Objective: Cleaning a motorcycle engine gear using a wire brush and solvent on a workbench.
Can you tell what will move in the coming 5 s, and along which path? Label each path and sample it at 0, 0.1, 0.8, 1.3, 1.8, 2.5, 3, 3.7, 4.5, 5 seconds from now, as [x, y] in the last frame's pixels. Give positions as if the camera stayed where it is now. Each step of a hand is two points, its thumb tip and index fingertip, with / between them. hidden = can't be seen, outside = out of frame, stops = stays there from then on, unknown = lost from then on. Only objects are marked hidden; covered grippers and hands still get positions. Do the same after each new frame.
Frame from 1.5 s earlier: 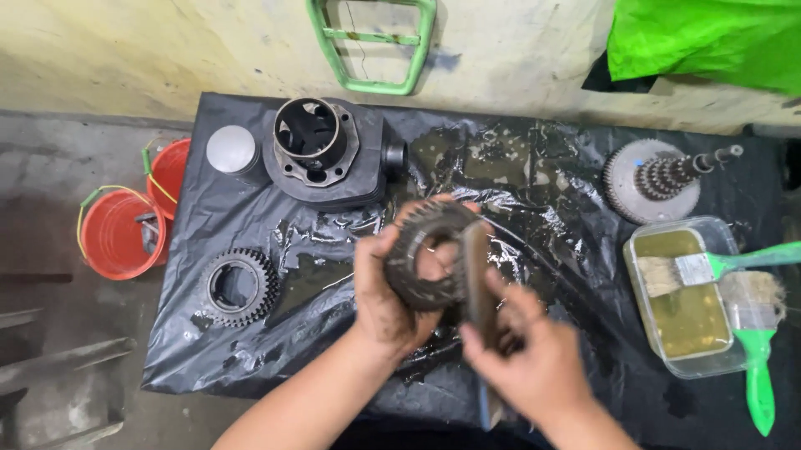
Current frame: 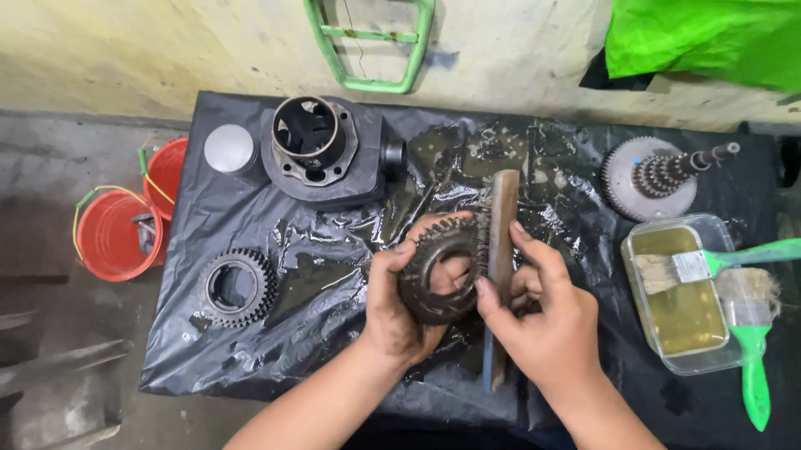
dark greasy ring gear: [446, 270] [441, 267] [423, 256] [432, 264] [447, 277] [452, 275] [392, 238] [414, 252] [420, 269] [443, 292]
wooden wire brush: [499, 278] [488, 294] [476, 323] [484, 304] [499, 286] [461, 324] [474, 327] [458, 355] [568, 306] [563, 307]
left hand: [405, 245]/[464, 219] [397, 243]/[457, 217] [378, 229]/[444, 202] [393, 238]/[453, 213] [412, 249]/[471, 227] [409, 250]/[474, 220] [338, 212]/[399, 175] [361, 229]/[423, 200] [375, 220]/[445, 222] [384, 224]/[476, 243]
right hand: [485, 288]/[518, 230] [469, 309]/[502, 251] [462, 340]/[484, 278] [468, 321]/[497, 266] [481, 303]/[512, 246] [447, 341]/[468, 274] [461, 352]/[469, 289] [452, 383]/[455, 325] [556, 307]/[570, 272] [763, 258]/outside

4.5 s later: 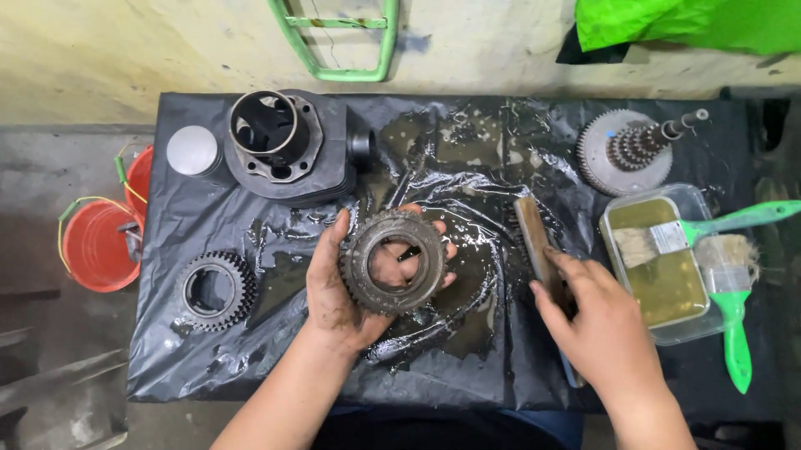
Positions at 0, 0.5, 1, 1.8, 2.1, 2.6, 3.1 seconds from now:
dark greasy ring gear: [393, 261] [415, 283] [394, 283] [398, 292] [403, 292] [405, 287] [425, 279]
narrow green-handled paintbrush: [703, 228] [703, 228] [704, 231] outside [742, 265] [734, 265] [719, 262]
left hand: [342, 214]/[417, 211] [350, 218]/[448, 231] [322, 236]/[413, 228] [319, 256]/[415, 240] [328, 254]/[419, 240] [334, 249]/[424, 235] [363, 229]/[450, 224]
right hand: [537, 289]/[551, 254] [742, 227]/outside [780, 193]/[798, 177] outside [717, 254]/[716, 248] [712, 246]/[710, 246] [743, 263]/[731, 253]

